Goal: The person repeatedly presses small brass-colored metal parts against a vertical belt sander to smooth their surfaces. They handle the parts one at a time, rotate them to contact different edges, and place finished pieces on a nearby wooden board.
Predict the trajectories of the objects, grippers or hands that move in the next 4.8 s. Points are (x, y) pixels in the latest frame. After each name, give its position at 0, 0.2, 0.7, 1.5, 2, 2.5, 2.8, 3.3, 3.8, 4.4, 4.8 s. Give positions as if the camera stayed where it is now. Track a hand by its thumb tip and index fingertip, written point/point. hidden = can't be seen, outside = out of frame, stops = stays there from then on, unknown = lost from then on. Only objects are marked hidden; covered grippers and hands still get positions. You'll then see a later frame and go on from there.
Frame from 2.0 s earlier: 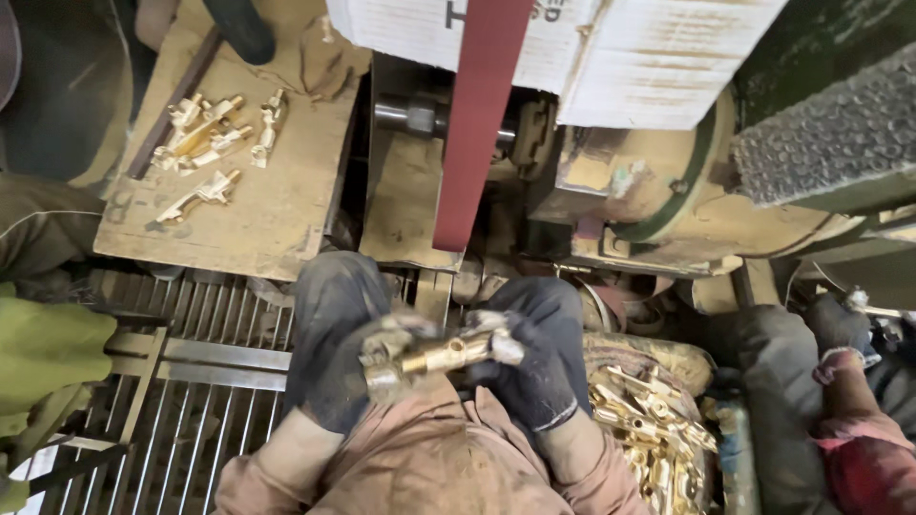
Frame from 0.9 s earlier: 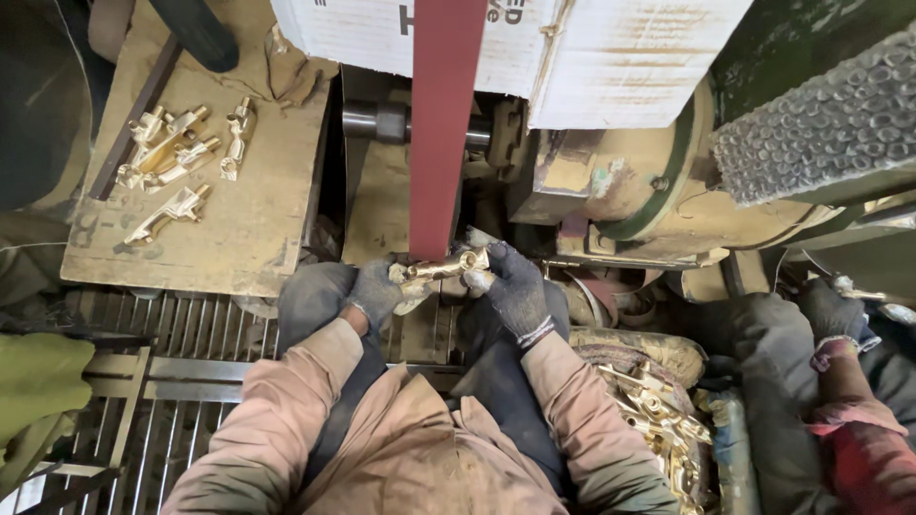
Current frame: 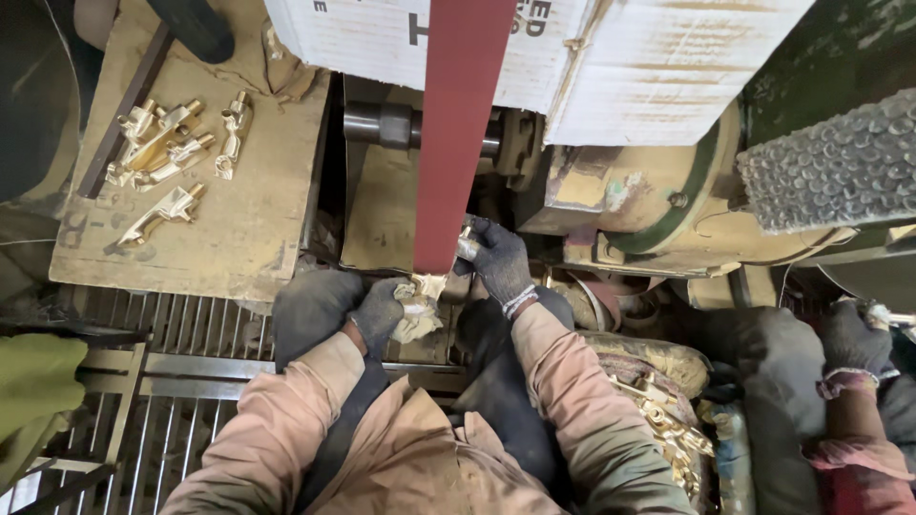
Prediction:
brass metal fitting: (437, 278) (434, 280) (429, 279) (467, 358) (473, 364) (441, 364) (438, 338) (430, 278) (428, 278) (419, 314) (415, 270)
dirty beige rag: (417, 320) (416, 322) (406, 308) (291, 348) (298, 360) (385, 349) (379, 331) (391, 307) (395, 308) (370, 331) (373, 288)
left hand: (434, 297)/(438, 287) (432, 298)/(437, 292) (419, 283)/(433, 277) (326, 356)/(270, 298) (311, 370)/(292, 318) (395, 369)/(402, 323) (400, 363)/(402, 309) (405, 283)/(412, 266) (406, 282)/(417, 277) (377, 329)/(386, 291) (387, 272)/(390, 243)
right hand: (454, 234)/(454, 218) (452, 228)/(449, 222) (448, 232)/(447, 247) (492, 388)/(499, 333) (505, 398)/(518, 341) (489, 389)/(478, 330) (479, 363)/(481, 315) (466, 277)/(465, 251) (465, 256)/(459, 258) (468, 337)/(466, 296) (455, 286)/(451, 262)

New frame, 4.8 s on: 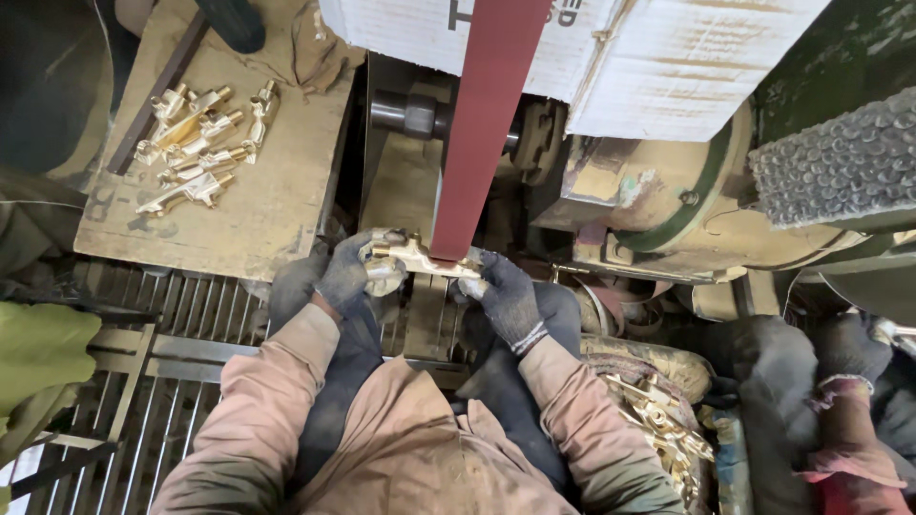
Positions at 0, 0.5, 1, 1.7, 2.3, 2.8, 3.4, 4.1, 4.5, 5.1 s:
brass metal fitting: (426, 262) (425, 260) (427, 266) (430, 264) (433, 268) (435, 323) (492, 358) (460, 378) (475, 337) (459, 266)
dirty beige rag: (385, 278) (395, 275) (389, 283) (392, 278) (386, 284) (382, 347) (307, 340) (410, 342) (405, 322) (399, 269)
left hand: (400, 262)/(404, 234) (410, 252)/(411, 243) (403, 263)/(407, 240) (396, 244)/(415, 242) (394, 245)/(409, 261) (391, 345)/(397, 306) (336, 358)/(293, 302) (423, 376)/(432, 324) (425, 351)/(424, 299) (413, 275)/(412, 245)
right hand: (465, 279)/(462, 256) (462, 263)/(455, 259) (465, 279)/(463, 258) (463, 277)/(458, 265) (457, 279)/(452, 279) (493, 346)/(481, 302) (516, 329)/(481, 330) (484, 359)/(460, 369) (488, 348)/(499, 316) (477, 274)/(477, 250)

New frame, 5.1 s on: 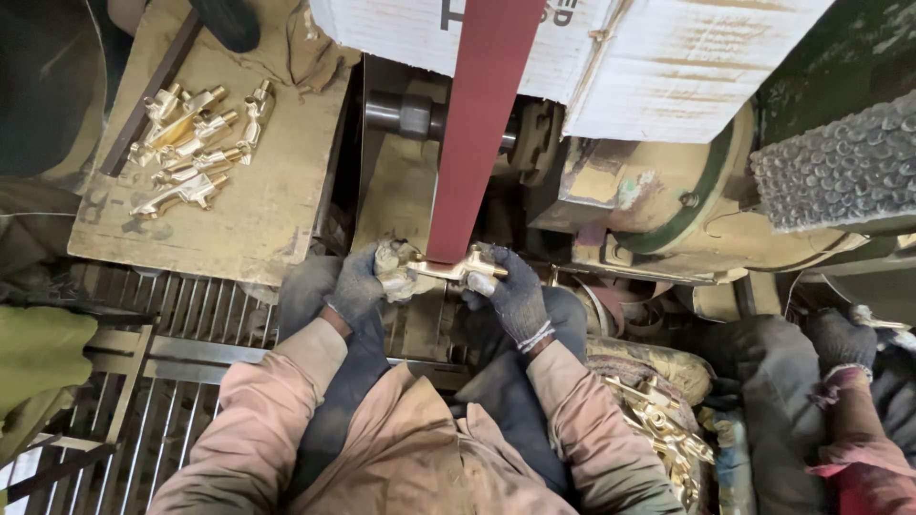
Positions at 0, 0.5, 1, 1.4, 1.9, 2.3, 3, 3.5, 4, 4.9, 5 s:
brass metal fitting: (457, 267) (447, 269) (456, 271) (448, 269) (454, 275) (452, 271) (455, 279) (476, 345) (474, 294) (455, 279) (454, 274)
dirty beige rag: (396, 270) (415, 286) (411, 285) (415, 285) (416, 285) (412, 286) (422, 299) (419, 333) (427, 305) (413, 299) (412, 294)
left hand: (410, 277)/(410, 246) (411, 269)/(414, 257) (409, 274)/(413, 253) (412, 270)/(417, 254) (411, 272)/(414, 259) (415, 273)/(416, 256) (424, 286)/(426, 272) (426, 341)/(436, 311) (429, 303)/(439, 279) (410, 292)/(418, 267) (410, 287)/(417, 261)
right hand: (475, 275)/(475, 251) (478, 252)/(470, 259) (478, 266)/(476, 255) (475, 254)/(471, 262) (472, 262)/(470, 265) (479, 261)/(476, 261) (493, 275)/(482, 284) (498, 372)/(497, 332) (497, 315)/(494, 291) (477, 294)/(478, 270) (474, 287)/(478, 261)

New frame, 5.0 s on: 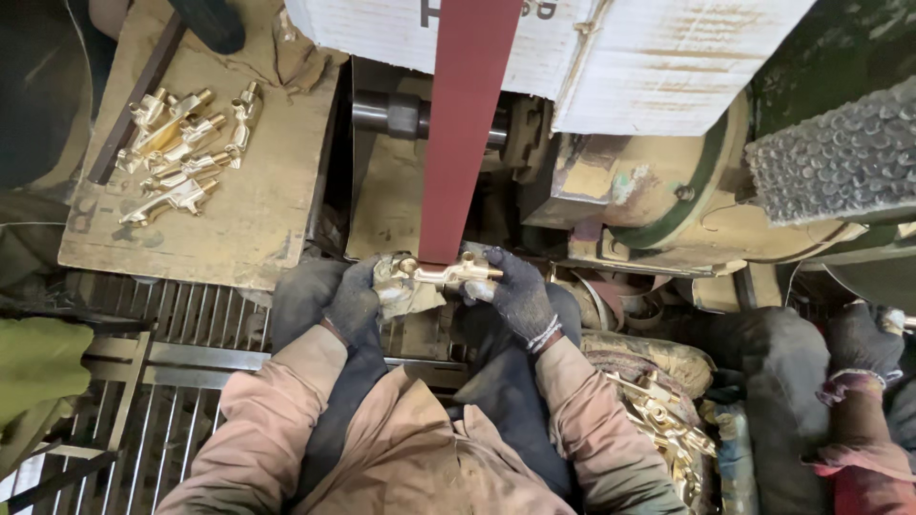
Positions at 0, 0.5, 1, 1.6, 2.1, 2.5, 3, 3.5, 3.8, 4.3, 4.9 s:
brass metal fitting: (449, 273) (444, 269) (456, 328) (657, 457) (636, 500) hidden hidden hidden hidden hidden hidden
brass metal fitting: (172, 200) (172, 200) (172, 200) (172, 200) (172, 200) (172, 200) (172, 200) (172, 200) (172, 200) (149, 213) (213, 258)
dirty beige rag: (408, 295) (413, 292) (413, 323) (385, 319) (387, 315) (353, 304) (278, 299) (236, 264) (176, 201) (199, 229) (226, 259)
left hand: (406, 287)/(412, 261) (408, 279)/(415, 266) (405, 318)/(413, 298) (380, 309)/(393, 292) (382, 319)/(391, 286) (347, 304)/(350, 273) (307, 316)/(271, 275) (263, 262)/(236, 231) (201, 198)/(170, 177) (200, 198)/(195, 177) (237, 241)/(211, 227)
right hand: (470, 286)/(474, 260) (473, 271)/(467, 258) (480, 374)/(479, 327) (671, 482)/(672, 463) (643, 502)/(642, 486) (700, 478)/(715, 462) (551, 361)/(548, 346) (520, 332)/(525, 310) (529, 332)/(533, 310) (529, 316)/(524, 300) (524, 315)/(523, 295)

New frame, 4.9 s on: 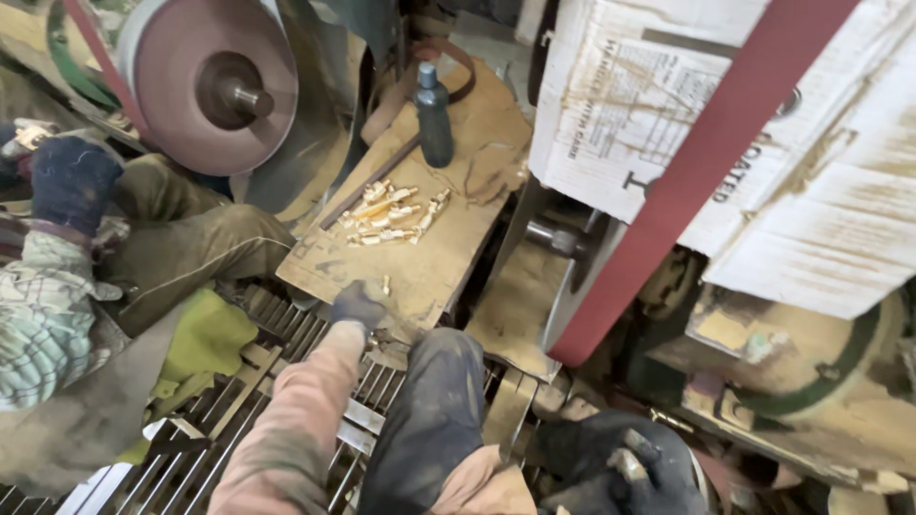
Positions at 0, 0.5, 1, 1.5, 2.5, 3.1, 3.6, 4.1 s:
brass metal fitting: (381, 303) (456, 372) (565, 464) (573, 452) (563, 373) (553, 374) (547, 373) (558, 396)
dirty beige rag: (378, 309) (425, 374) (474, 419) (498, 432) (513, 401) (508, 421) (511, 414) (486, 432)
left hand: (392, 297)/(378, 281) (434, 362)/(443, 331) (487, 442)/(491, 398) (507, 458)/(520, 411) (534, 393)/(534, 376) (531, 398)/(542, 393) (534, 400)/(541, 395) (507, 422)/(516, 402)
right hand: (620, 452)/(623, 431) (533, 478)/(538, 436) (579, 510)/(560, 468) (591, 482)/(605, 437) (577, 378)/(593, 339) (575, 344)/(573, 331) (571, 333)/(566, 334) (591, 376)/(585, 366)

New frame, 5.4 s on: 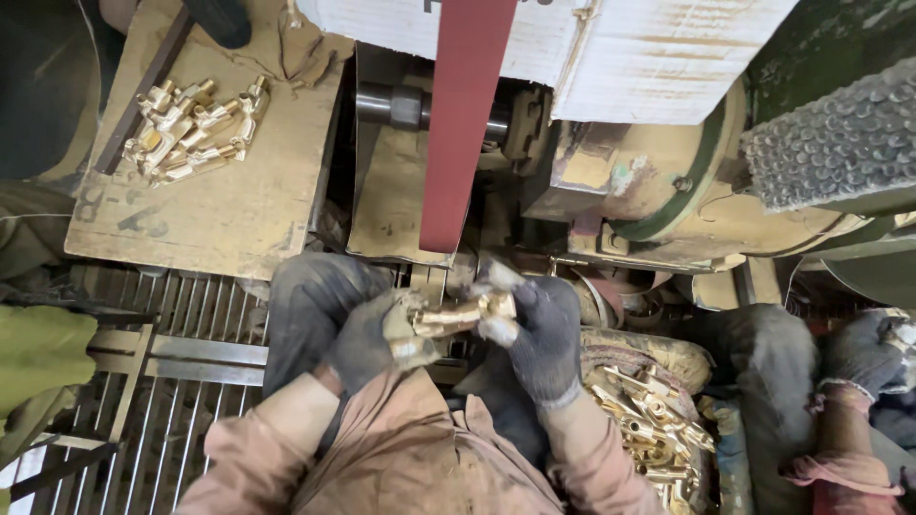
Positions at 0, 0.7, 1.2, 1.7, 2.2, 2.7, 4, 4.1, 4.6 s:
brass metal fitting: (462, 313) (440, 266) (450, 282) (427, 312) (417, 254) (420, 254) (419, 260) stops
dirty beige rag: (408, 332) (421, 304) (398, 312) (397, 331) (391, 273) stops
left hand: (427, 349)/(425, 301) (439, 293)/(443, 282) (411, 313)/(416, 284) (390, 324)/(402, 285) (389, 259)/(399, 225) (397, 249)/(403, 238) (391, 245)/(404, 241) (392, 239)/(407, 239) (391, 236)/(411, 252)
right hand: (482, 321)/(493, 271) (459, 223)/(456, 207) (490, 250)/(483, 241) (478, 334)/(474, 293) (459, 274)/(455, 249) (460, 253)/(453, 255) (459, 274)/(455, 257) (457, 272)/(453, 261) (451, 269)/(445, 266)

